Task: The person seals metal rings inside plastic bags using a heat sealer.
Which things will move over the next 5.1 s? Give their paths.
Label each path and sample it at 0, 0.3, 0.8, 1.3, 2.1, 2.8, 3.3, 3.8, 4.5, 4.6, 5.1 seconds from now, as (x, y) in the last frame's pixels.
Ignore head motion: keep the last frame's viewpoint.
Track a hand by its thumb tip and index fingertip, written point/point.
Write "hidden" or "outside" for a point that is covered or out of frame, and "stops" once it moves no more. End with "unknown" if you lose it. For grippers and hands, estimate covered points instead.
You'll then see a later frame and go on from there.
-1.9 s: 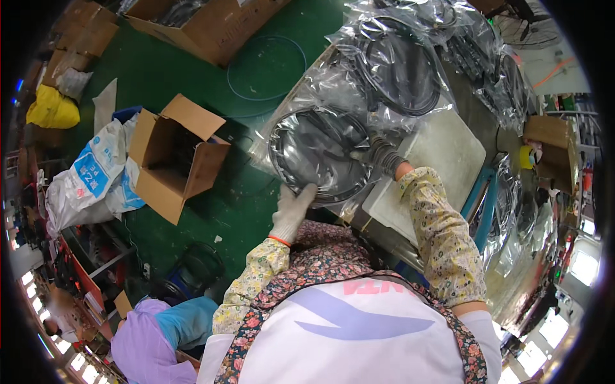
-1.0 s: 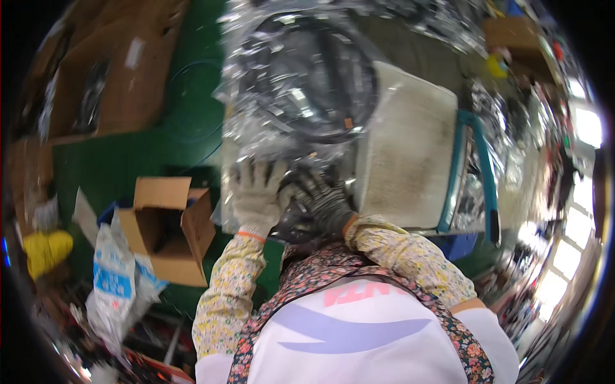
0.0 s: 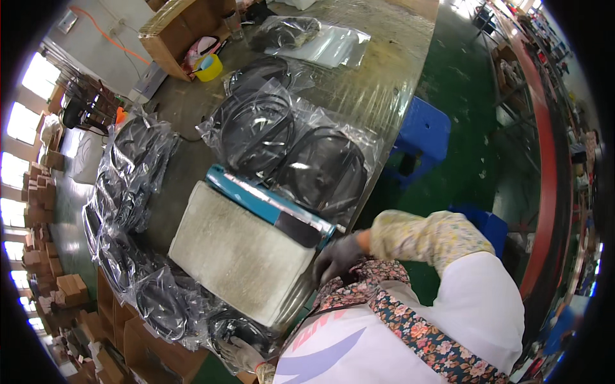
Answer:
clear plastic bag with black coil: (324, 173) (324, 173) (325, 171) (292, 241) (245, 335) (226, 309) (262, 253) (260, 248) (248, 249) stops
teal heat sealer with lever arm: (264, 204) (264, 204) (264, 204) (264, 204) (264, 204) (264, 204) (264, 204) (262, 203) (249, 202) stops
left hand: (233, 340)/(220, 341) (254, 329)/(239, 334) (255, 323)/(237, 324) (232, 313)/(216, 310) (236, 338)/(226, 332) (187, 248)/(190, 239) (246, 184)/(244, 190) (235, 187)/(234, 190) (256, 251)/(228, 238) stops
right hand: (326, 283)/(319, 282) (388, 134)/(383, 132) (380, 163)/(377, 163) (253, 160)/(273, 136) (264, 282)/(238, 282) (311, 279)/(310, 270) (339, 193)/(332, 191) (308, 231)/(294, 206) (305, 242)/(286, 212) stops

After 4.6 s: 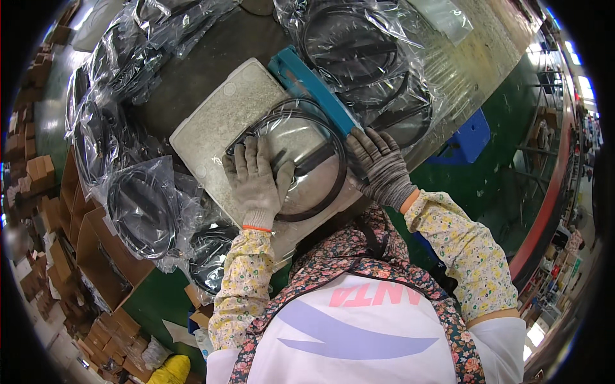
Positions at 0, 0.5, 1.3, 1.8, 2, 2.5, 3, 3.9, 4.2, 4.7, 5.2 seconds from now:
clear plastic bag with black coil: (291, 160) (292, 160) (294, 164) (260, 251) (228, 296) (224, 270) (229, 269) (215, 263) stops
teal heat sealer with lever arm: (325, 106) (326, 105) (339, 111) stops
left hand: (291, 163)/(261, 136) (290, 162)/(262, 137) (327, 177)/(297, 160) (297, 290)/(279, 294) (246, 309)/(237, 296) (234, 282)/(230, 284) (227, 257)/(204, 251) (232, 269)/(216, 265) (240, 281)/(224, 280) (271, 265)/(258, 265) (261, 270)/(252, 266)
right hand: (354, 176)/(352, 136) (354, 173)/(352, 134) (290, 123)/(263, 89) (246, 210)/(220, 190) (208, 266)/(190, 252) (257, 249)/(218, 239) (267, 262)/(236, 242) (408, 173)/(396, 167) (413, 74)/(403, 52) (417, 71)/(399, 56) (412, 71)/(405, 69)

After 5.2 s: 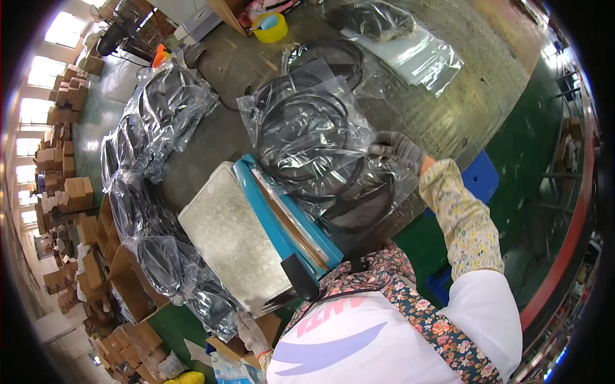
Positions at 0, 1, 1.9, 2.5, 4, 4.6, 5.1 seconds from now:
clear plastic bag with black coil: (303, 134) (234, 306) (267, 245) (272, 245) (263, 244) (270, 234) (206, 305)
teal heat sealer with lever arm: (272, 226) (272, 226) (272, 226) (282, 208) (272, 215) (274, 227) (274, 227)
left hand: (244, 315)/(241, 310) (199, 285)/(203, 276) (269, 180)/(270, 175) (264, 185)/(255, 174) (237, 247)/(217, 236) (240, 214)/(233, 208) (212, 340)/(212, 334)
right hand: (369, 154)/(367, 150) (274, 327)/(271, 321) (351, 227)/(349, 220) (319, 241)/(310, 220) (320, 245)/(309, 228) (358, 229)/(351, 209) (248, 309)/(234, 286)

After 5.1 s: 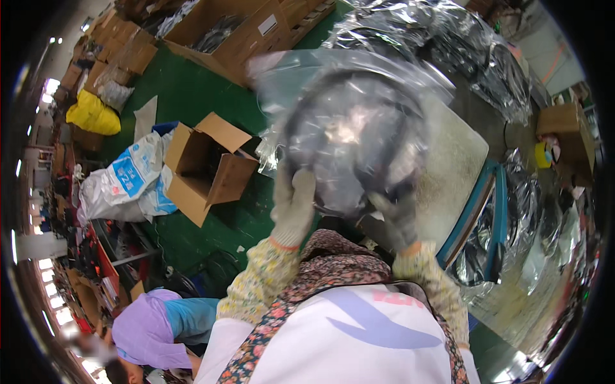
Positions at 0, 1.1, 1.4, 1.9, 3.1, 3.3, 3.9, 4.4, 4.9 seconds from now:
clear plastic bag with black coil: (354, 139) (322, 148) (328, 151) (306, 139) stops
clear plastic bag with black coil: (498, 221) (498, 221) (498, 221) (498, 221) (551, 232) (522, 233) (434, 210) (405, 199) (411, 204)
teal heat sealer with lever arm: (498, 219) (498, 219) (498, 219) (498, 219) (498, 219) (498, 219) (498, 219) (498, 219) (486, 212)
left hand: (311, 166)/(307, 158) (318, 148)/(315, 116) (311, 138)/(309, 109) (324, 163)/(315, 136) (428, 179)/(431, 139) (467, 166)/(468, 134) (465, 125)/(466, 124) (474, 185)/(467, 183) (477, 184)/(467, 180)
right hand: (369, 200)/(384, 171) (308, 186)/(320, 151) (298, 178)/(316, 141) (446, 279)/(439, 273) unknown

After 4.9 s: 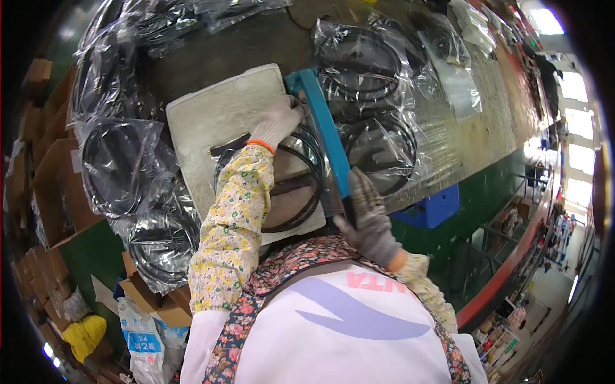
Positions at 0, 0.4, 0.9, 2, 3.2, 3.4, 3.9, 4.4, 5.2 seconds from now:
clear plastic bag with black coil: (279, 180) (275, 179) (273, 175) (276, 172) (175, 237) (175, 235) (182, 237) (178, 235) (154, 241)
left hand: (309, 107)/(298, 109) (291, 117)/(276, 83) (258, 197)/(249, 160) (260, 186)/(243, 157) (183, 269)/(184, 270) (182, 274)/(180, 277) (166, 235)/(144, 226) (156, 237)/(135, 227) unknown
right hand: (344, 213)/(353, 174) (330, 206)/(336, 175) (330, 207)/(337, 177) (325, 199)/(328, 157) (186, 230)/(157, 212) (199, 238)/(166, 222) (206, 253)/(175, 221) (186, 256)/(162, 227) (424, 177)/(429, 163)

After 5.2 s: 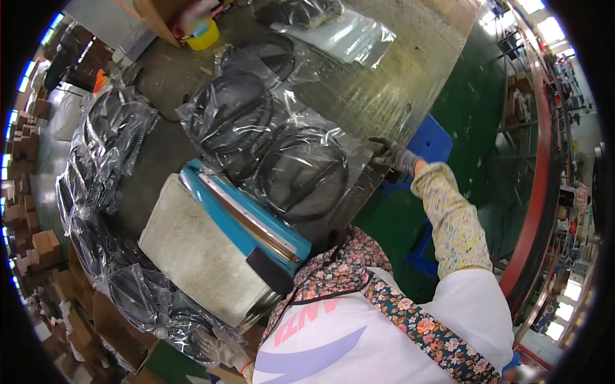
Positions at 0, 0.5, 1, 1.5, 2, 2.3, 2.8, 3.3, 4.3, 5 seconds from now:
clear plastic bag with black coil: (303, 173) (304, 172) outside (199, 343) (198, 347) (203, 326) (203, 339) (205, 350) (201, 353) (223, 261)
right hand: (377, 153)/(375, 134) (367, 159)/(362, 157) (127, 367)/(76, 281) (262, 311)/(262, 313) (268, 306)/(266, 303) (264, 307)/(258, 301) (279, 307)/(274, 301) (284, 306)/(279, 302) (283, 329)/(277, 330) (308, 233)/(304, 217)

